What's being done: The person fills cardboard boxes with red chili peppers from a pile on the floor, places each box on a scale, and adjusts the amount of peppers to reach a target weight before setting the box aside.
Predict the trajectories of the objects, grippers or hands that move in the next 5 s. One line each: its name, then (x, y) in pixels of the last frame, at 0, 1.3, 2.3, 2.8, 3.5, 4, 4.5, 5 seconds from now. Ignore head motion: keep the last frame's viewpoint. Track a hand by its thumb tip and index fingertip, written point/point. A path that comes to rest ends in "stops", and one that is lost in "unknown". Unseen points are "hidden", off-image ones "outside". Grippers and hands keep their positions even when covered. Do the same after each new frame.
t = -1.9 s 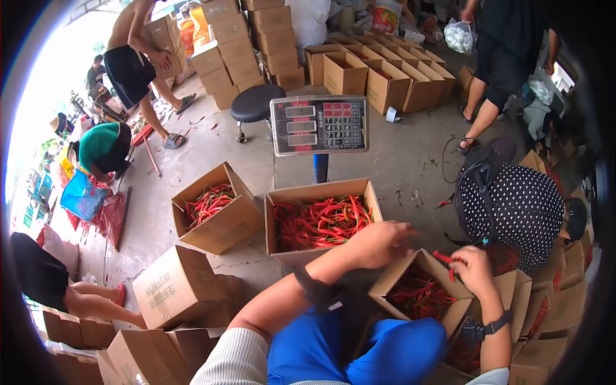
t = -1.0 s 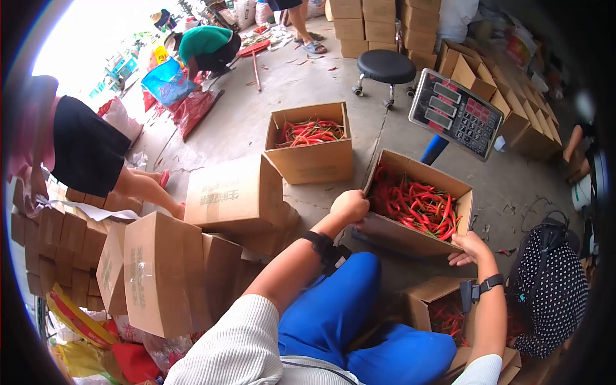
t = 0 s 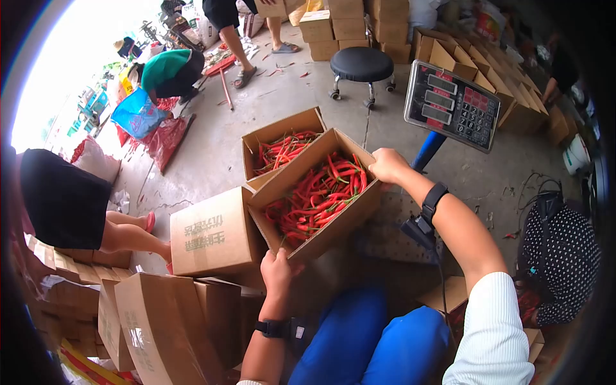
cardboard box of red chili peppers: (316, 195) (322, 159) (316, 153) stops
cardboard box of red chili peppers: hidden (484, 381) outside outside (520, 235) (429, 209) (423, 223) (423, 216)
left hand: (281, 250)/(284, 256) (295, 176)/(306, 166) (457, 304)/(449, 303) (459, 309)/(448, 297) (491, 257)/(460, 235) (403, 205)/(386, 182) (370, 220)/(373, 201) (378, 227)/(374, 197)
right hand: (378, 167)/(375, 167) (516, 357)/(505, 355) outside unknown

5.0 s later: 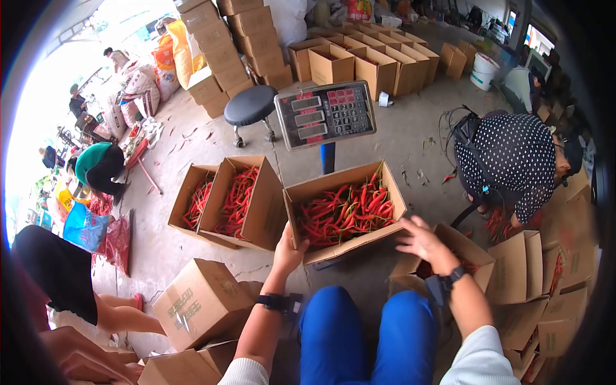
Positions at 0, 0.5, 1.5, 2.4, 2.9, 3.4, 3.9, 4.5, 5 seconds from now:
handful of red chili peppers: hidden (447, 268) (435, 192) hidden hidden hidden hidden hidden hidden
handful of red chili peppers: hidden hidden hidden (450, 264) (451, 266) (461, 259) (493, 230) (351, 194) hidden
left hand: (307, 241)/(293, 219) (443, 263)/(440, 245) (438, 270)/(432, 254) (443, 271)/(434, 254) (438, 265)/(439, 252) (444, 261)/(438, 255) (442, 261)/(437, 255) stops
right hand: (404, 221)/(404, 220) (439, 289)/(456, 257) (442, 202)/(439, 189) (448, 280)/(451, 256) (449, 277)/(451, 265) (464, 273)/(464, 264) (501, 236)/(499, 229) (377, 197)/(367, 186) (449, 280)/(453, 266)

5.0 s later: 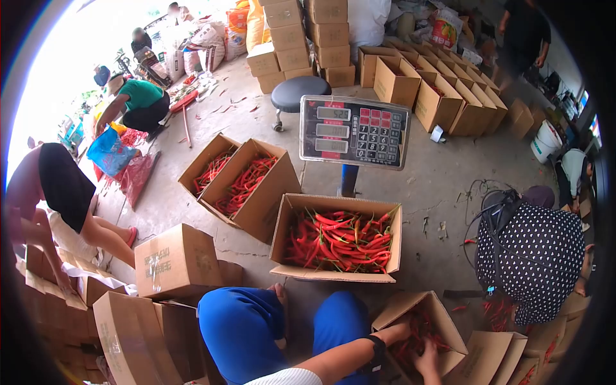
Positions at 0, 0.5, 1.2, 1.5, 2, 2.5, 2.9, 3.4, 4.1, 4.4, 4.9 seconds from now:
small bunch of red chili peppers with green stems: hidden hidden (333, 225) (390, 237) (431, 256) (439, 280) (423, 330) hidden hidden hidden hidden
single red chili pepper: hidden hidden hidden (384, 220) (384, 220) (384, 220) (384, 220) (378, 218) (434, 297) hidden hidden
left hand: (417, 324)/(417, 322) (414, 326)/(415, 319) (412, 328)/(414, 320) (414, 324)/(415, 319) (411, 326)/(416, 319) (413, 327)/(413, 319) (412, 326)/(414, 318) (412, 329)/(410, 322) (415, 330)/(414, 320) (414, 340)/(412, 330) (304, 224)/(290, 217)
right hand: (412, 351)/(424, 338) (420, 346)/(427, 338) (334, 227)/(338, 221) (401, 244)/(405, 237) (448, 266)/(451, 254) (452, 296)/(456, 283) (444, 326)/(441, 319) (384, 224)/(384, 224) (448, 303)/(444, 299) (442, 312)/(441, 306) (400, 268)/(407, 255)

